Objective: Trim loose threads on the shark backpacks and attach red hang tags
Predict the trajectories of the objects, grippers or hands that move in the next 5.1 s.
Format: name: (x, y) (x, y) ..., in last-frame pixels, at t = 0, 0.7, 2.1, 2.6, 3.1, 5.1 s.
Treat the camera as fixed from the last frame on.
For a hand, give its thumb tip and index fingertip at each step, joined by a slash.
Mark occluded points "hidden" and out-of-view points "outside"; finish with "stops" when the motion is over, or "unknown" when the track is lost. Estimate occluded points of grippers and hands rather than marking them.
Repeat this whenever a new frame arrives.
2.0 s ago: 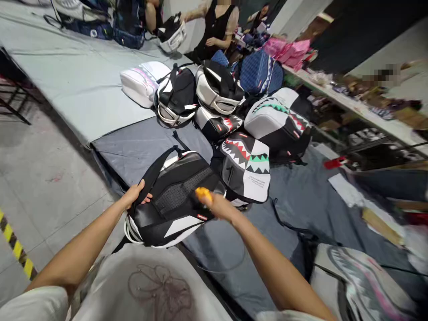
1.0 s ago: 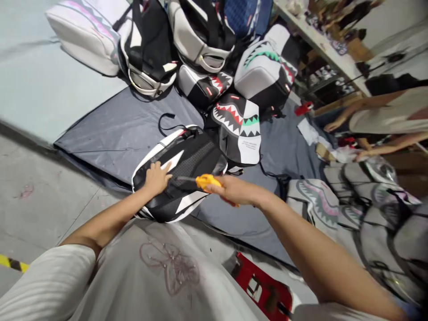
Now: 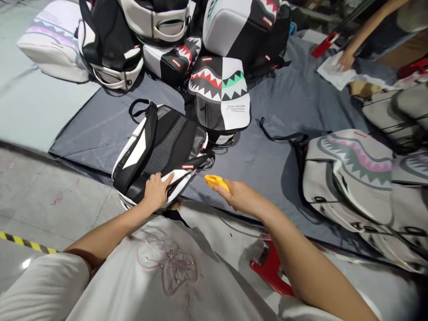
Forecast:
orange air blow gun: (216, 183) (166, 225) (164, 241) (153, 203) (162, 189) hidden
white shark backpack with black back: (160, 156) (158, 159) (149, 156) (116, 125) (124, 130) (161, 142)
left hand: (169, 186)/(171, 174) (129, 161)/(132, 158) (109, 152)/(123, 158) (121, 148)/(129, 149) (144, 186)/(150, 178) (170, 139)/(171, 142)
right hand: (217, 181)/(220, 184) (163, 228)/(167, 230) (158, 242)/(163, 239) (150, 210)/(155, 209) (158, 192)/(165, 193) unknown

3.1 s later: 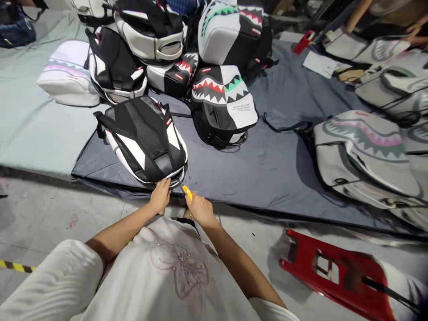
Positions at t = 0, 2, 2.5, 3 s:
orange air blow gun: (188, 193) hidden (168, 169) hidden
white shark backpack with black back: (144, 141) (189, 145) (168, 135) (164, 139)
left hand: (169, 192)/(173, 184) (199, 142)/(198, 144) (177, 129)/(175, 132) (163, 116)/(162, 125)

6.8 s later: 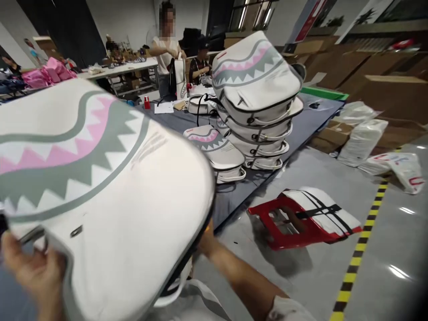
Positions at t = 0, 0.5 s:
orange air blow gun: (195, 226) (270, 171)
white shark backpack with black back: (141, 193) (212, 132)

